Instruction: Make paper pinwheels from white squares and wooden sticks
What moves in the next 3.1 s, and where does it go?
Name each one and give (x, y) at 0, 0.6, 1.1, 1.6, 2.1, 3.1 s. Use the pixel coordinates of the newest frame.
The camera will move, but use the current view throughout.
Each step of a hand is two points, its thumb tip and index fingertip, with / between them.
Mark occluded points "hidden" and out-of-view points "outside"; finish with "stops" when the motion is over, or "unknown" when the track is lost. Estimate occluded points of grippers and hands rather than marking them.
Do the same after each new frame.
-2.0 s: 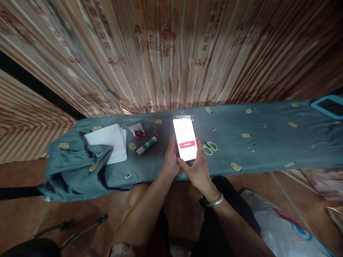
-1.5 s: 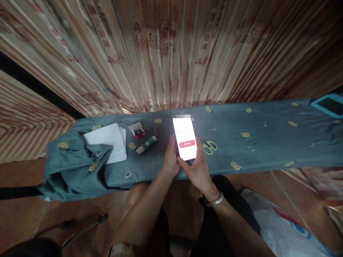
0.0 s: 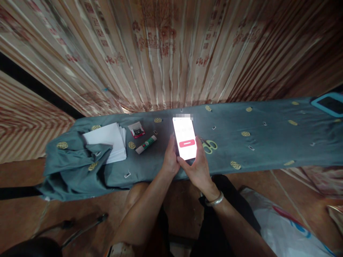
smartphone: (185, 138) (187, 136) (198, 136) (232, 132) (244, 139) (243, 139)
left hand: (172, 135)/(184, 132) (173, 132)/(185, 129) (186, 132)/(193, 130) (186, 136)/(190, 136) (181, 135)/(185, 136) (185, 140)/(183, 137)
right hand: (178, 157)/(196, 137) (179, 155)/(200, 136) (188, 153)/(207, 135) (224, 143)/(246, 133) (236, 148)/(256, 141) (234, 148)/(255, 141)

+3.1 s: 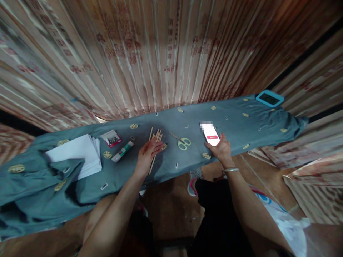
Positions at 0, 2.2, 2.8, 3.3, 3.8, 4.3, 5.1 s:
smartphone: (210, 134) hidden (245, 124) stops
bunch of wooden sticks: (155, 139) (155, 139) (151, 150) (148, 150) (144, 153) (133, 162) (129, 156)
left hand: (157, 141)/(158, 140) (151, 153)/(148, 148) (157, 170)/(151, 151) (150, 177)/(153, 161) (149, 182)/(149, 162) (138, 177)/(138, 163) (140, 183)/(140, 175)

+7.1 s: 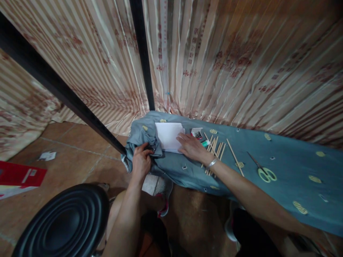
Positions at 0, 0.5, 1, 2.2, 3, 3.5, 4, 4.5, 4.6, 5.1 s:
bunch of wooden sticks: (214, 151) (214, 151) (214, 151) (211, 142) (203, 148) stops
white paper square: (170, 136) (171, 136) (279, 138) (267, 145) (241, 171) (231, 160) (211, 148) (239, 167) stops
green-handled scissors: (263, 171) (263, 171) (263, 171) (263, 171) (263, 171) (276, 165) (282, 164) stops
left hand: (145, 156)/(153, 154) (149, 154)/(155, 153) (190, 152)/(192, 144) (210, 158)/(210, 156) (235, 180)/(238, 180) (229, 175)/(232, 172) (204, 158)/(213, 158) (230, 176)/(238, 174) (230, 179)/(238, 178) (236, 184)/(237, 179)
right hand: (179, 149)/(178, 141) (182, 146)/(180, 147) (287, 157)/(290, 160) (267, 168)/(259, 164) (260, 183)/(252, 173) (279, 174)/(276, 166) (262, 167)/(262, 159) (260, 182)/(253, 165) (263, 188)/(253, 177) (259, 177)/(256, 176)

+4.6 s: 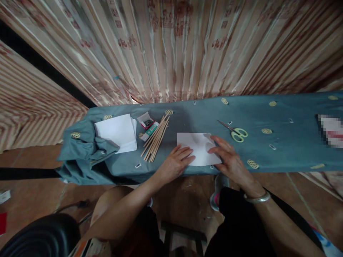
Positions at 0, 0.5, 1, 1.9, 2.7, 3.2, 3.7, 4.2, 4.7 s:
left hand: (187, 164)/(195, 159) (190, 168)/(193, 161) (179, 163)/(188, 158) (193, 177)/(196, 159) (192, 178)/(194, 159) (192, 177)/(194, 159) (178, 178)/(181, 162) (172, 178)/(176, 164) (174, 176)/(178, 163)
right hand: (218, 161)/(207, 154) (209, 154)/(208, 153) (205, 145)/(206, 149) (197, 140)/(198, 142) (196, 140)/(196, 138) (197, 156)/(204, 139) (221, 155)/(224, 142) (224, 155)/(222, 144) (214, 154)/(213, 152)

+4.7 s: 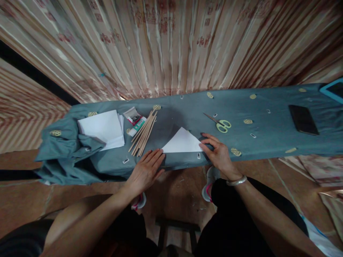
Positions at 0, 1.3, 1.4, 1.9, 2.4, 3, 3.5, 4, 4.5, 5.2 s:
white paper square: (183, 143) (188, 140) (189, 142) (185, 148) (181, 146) (176, 146) stops
left hand: (162, 168)/(165, 156) (183, 149)/(189, 149) (182, 150)/(188, 149) (174, 163)/(183, 157) (173, 163)/(176, 160) (166, 154)/(166, 156) (179, 167)/(181, 151) (178, 169)/(178, 151) unknown
right hand: (200, 144)/(199, 144) (206, 149)/(192, 143) (204, 148)/(193, 143) (202, 158)/(191, 150) (194, 154)/(190, 155) (184, 141)/(183, 142) (181, 140)/(180, 141) stops

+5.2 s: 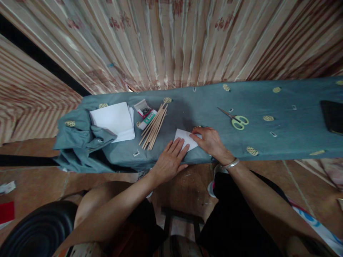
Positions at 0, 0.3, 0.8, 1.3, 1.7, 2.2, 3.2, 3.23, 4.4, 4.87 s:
white paper square: (185, 139) (186, 139) (188, 140) (188, 142) (187, 142) (194, 136) (194, 137) (194, 136) (196, 129) (204, 127)
right hand: (191, 134)/(190, 135) (190, 138)/(191, 131) (195, 145)/(199, 128) (210, 139)/(211, 127) (210, 139)/(209, 132) (217, 138)/(212, 131) (228, 133)/(220, 124) (224, 132)/(218, 124) (215, 133)/(213, 130) (219, 133)/(217, 131)

